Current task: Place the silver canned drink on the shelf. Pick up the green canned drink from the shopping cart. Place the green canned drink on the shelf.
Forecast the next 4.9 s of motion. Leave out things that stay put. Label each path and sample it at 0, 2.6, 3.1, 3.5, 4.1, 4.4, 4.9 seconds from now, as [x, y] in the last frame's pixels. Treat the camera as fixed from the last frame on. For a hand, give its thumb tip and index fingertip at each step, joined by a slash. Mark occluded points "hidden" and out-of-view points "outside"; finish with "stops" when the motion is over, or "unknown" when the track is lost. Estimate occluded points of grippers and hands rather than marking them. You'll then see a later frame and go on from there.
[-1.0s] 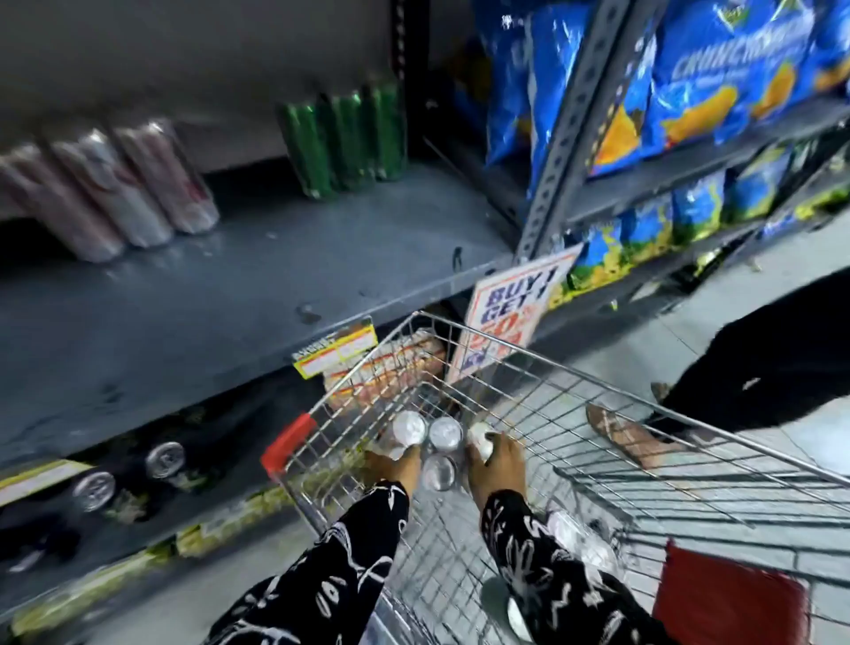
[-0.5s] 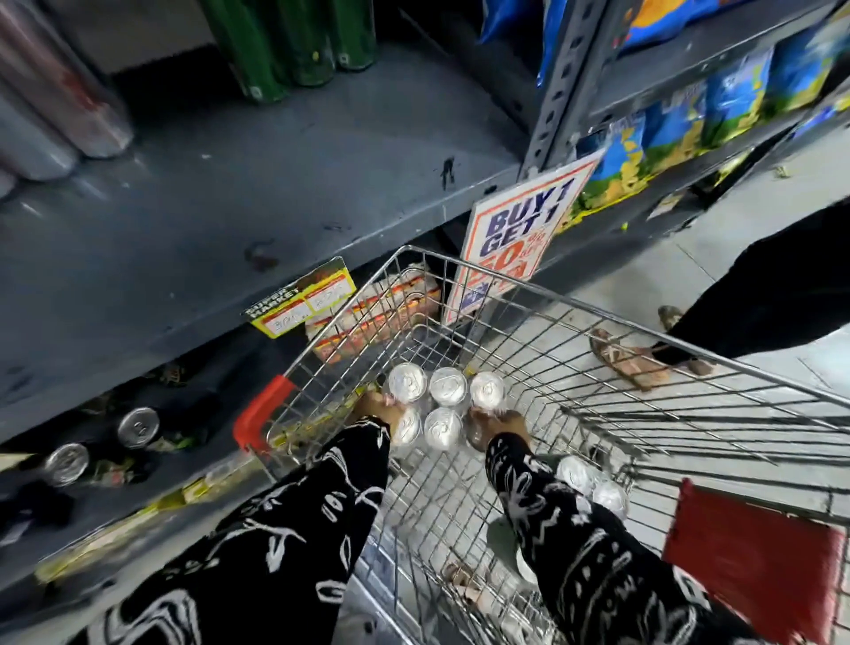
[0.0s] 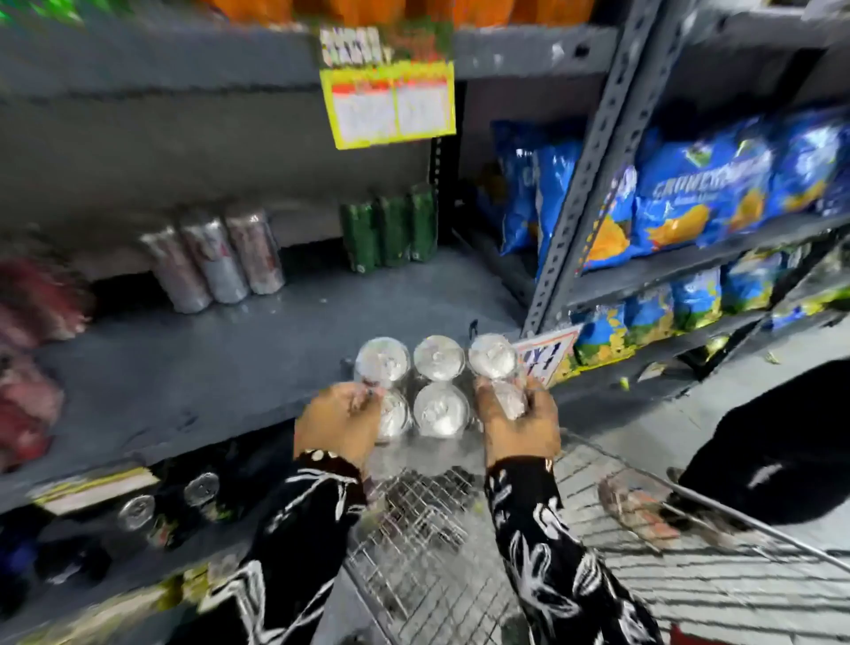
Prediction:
six-pack of silver cans: [437, 396] [210, 323] stops
six-pack of green cans: hidden [534, 519] [417, 277] [396, 271] [422, 270] [428, 272] [433, 278]
left hand: [382, 382]/[375, 394] [508, 496]/[495, 504] [382, 237]/[347, 256] [337, 250]/[342, 264] [386, 275]/[374, 269] [393, 270]/[379, 273] [397, 276]/[382, 277]
right hand: [477, 379]/[509, 374] [568, 495]/[581, 527] [450, 251]/[461, 276] [442, 252]/[454, 262] [474, 261]/[485, 262] [479, 264]/[490, 264] [485, 269]/[495, 269]

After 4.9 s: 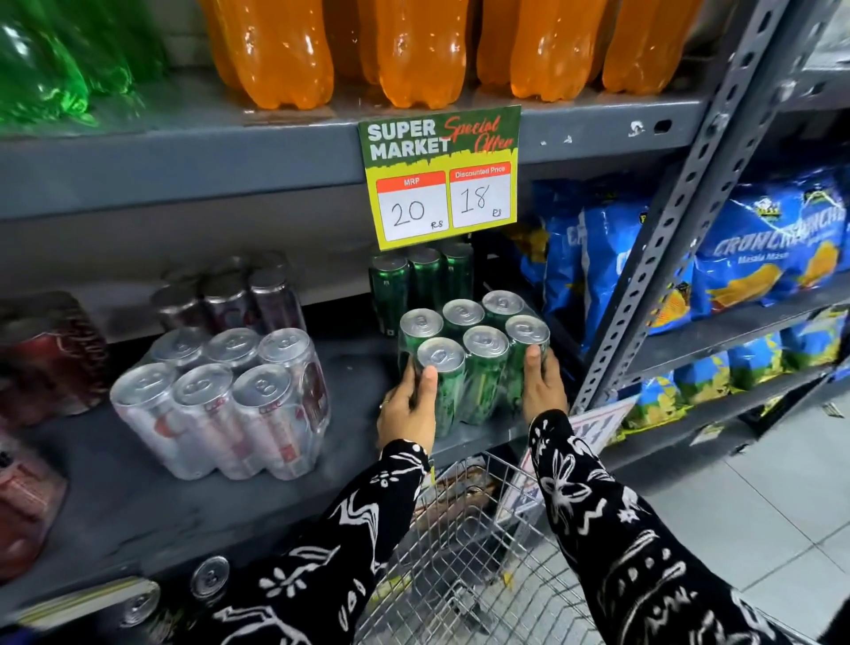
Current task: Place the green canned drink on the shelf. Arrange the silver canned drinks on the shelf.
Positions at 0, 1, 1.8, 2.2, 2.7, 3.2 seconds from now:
six-pack of silver cans: [223, 402] [245, 397] [252, 410] stops
left hand: [435, 361]/[415, 354] [153, 411]/[149, 403] [157, 445]/[149, 433] [158, 440]/[150, 430] [158, 446]/[144, 432] [176, 458]/[114, 449]
right hand: [532, 346]/[540, 341] [258, 388]/[290, 368] [271, 402]/[279, 394] [270, 403]/[280, 396] [273, 403]/[288, 394] [274, 414]/[305, 388]

